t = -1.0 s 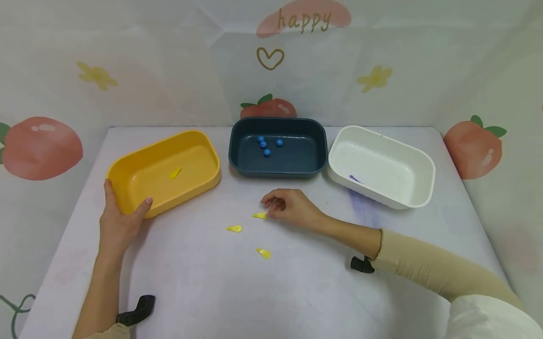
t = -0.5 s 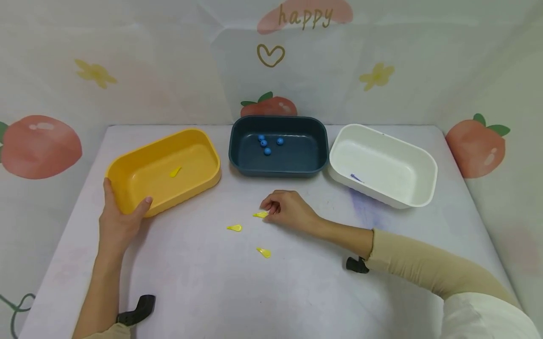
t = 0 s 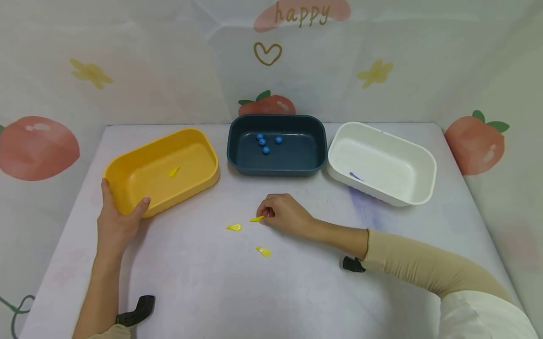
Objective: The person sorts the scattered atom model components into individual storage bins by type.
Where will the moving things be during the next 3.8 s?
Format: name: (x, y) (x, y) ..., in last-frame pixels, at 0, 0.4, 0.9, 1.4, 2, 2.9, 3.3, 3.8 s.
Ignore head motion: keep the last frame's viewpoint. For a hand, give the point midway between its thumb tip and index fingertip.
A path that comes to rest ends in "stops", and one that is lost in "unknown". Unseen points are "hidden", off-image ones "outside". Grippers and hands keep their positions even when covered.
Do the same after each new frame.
yellow teardrop-shaped model piece: (258, 219) (257, 219) (257, 214) (251, 206) (241, 194) (216, 176) (214, 165) (198, 159)
right hand: (257, 220) (257, 219) (254, 218) (247, 210) (236, 199) (212, 179) (208, 166) (193, 161)

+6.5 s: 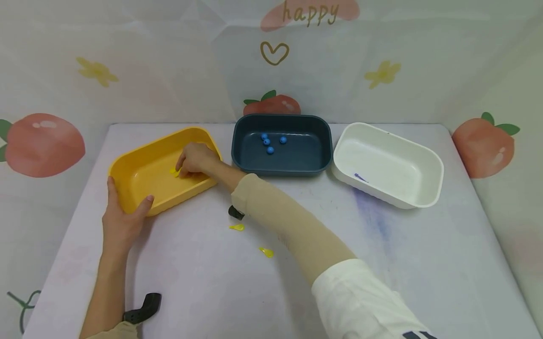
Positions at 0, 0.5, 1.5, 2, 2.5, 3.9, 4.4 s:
right hand: (174, 173) (171, 169) (161, 162) (176, 170) (202, 188) (233, 223) (232, 229)

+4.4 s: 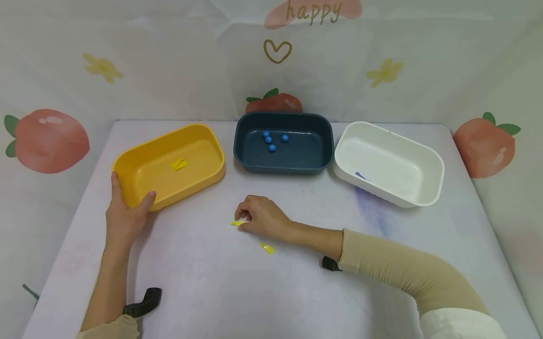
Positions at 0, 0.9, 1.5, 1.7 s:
yellow teardrop-shaped model piece: (238, 223) (237, 222) (227, 208) (220, 208)
right hand: (235, 226) (233, 226) (221, 214) (214, 209)

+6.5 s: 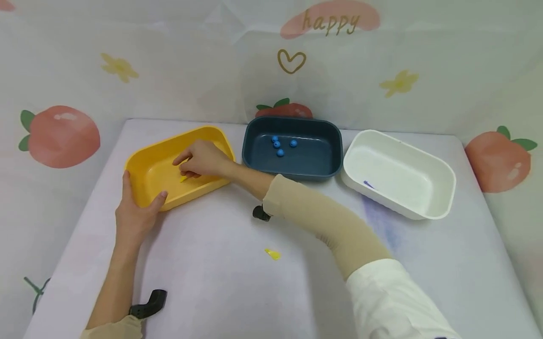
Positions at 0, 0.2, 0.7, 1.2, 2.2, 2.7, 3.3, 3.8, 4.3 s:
yellow teardrop-shaped model piece: (273, 254) (273, 254) (273, 254) (273, 254) (273, 254) (273, 254) (273, 254) (272, 253) (265, 247)
right hand: (174, 168) (173, 169) (180, 166) (204, 182) (253, 222) (266, 244) (268, 258) (268, 259) (262, 250)

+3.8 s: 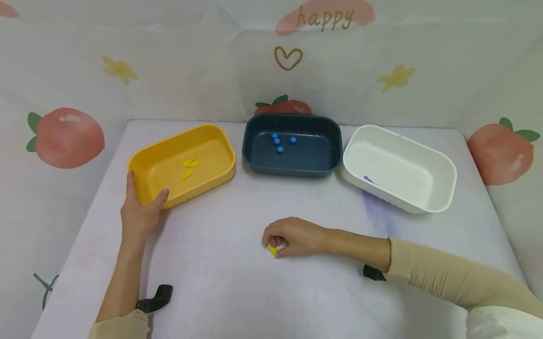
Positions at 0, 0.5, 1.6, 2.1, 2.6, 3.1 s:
yellow teardrop-shaped model piece: (272, 250) (265, 244) (252, 215) (238, 200) (221, 170) (211, 153)
right hand: (268, 255) (262, 246) (248, 220) (234, 204) (216, 173) (207, 155)

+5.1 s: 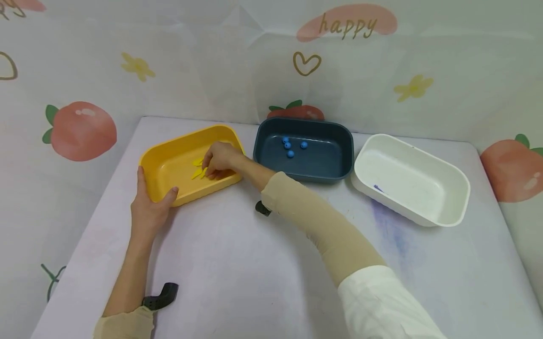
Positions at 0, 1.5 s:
right hand: (200, 171) (194, 154)

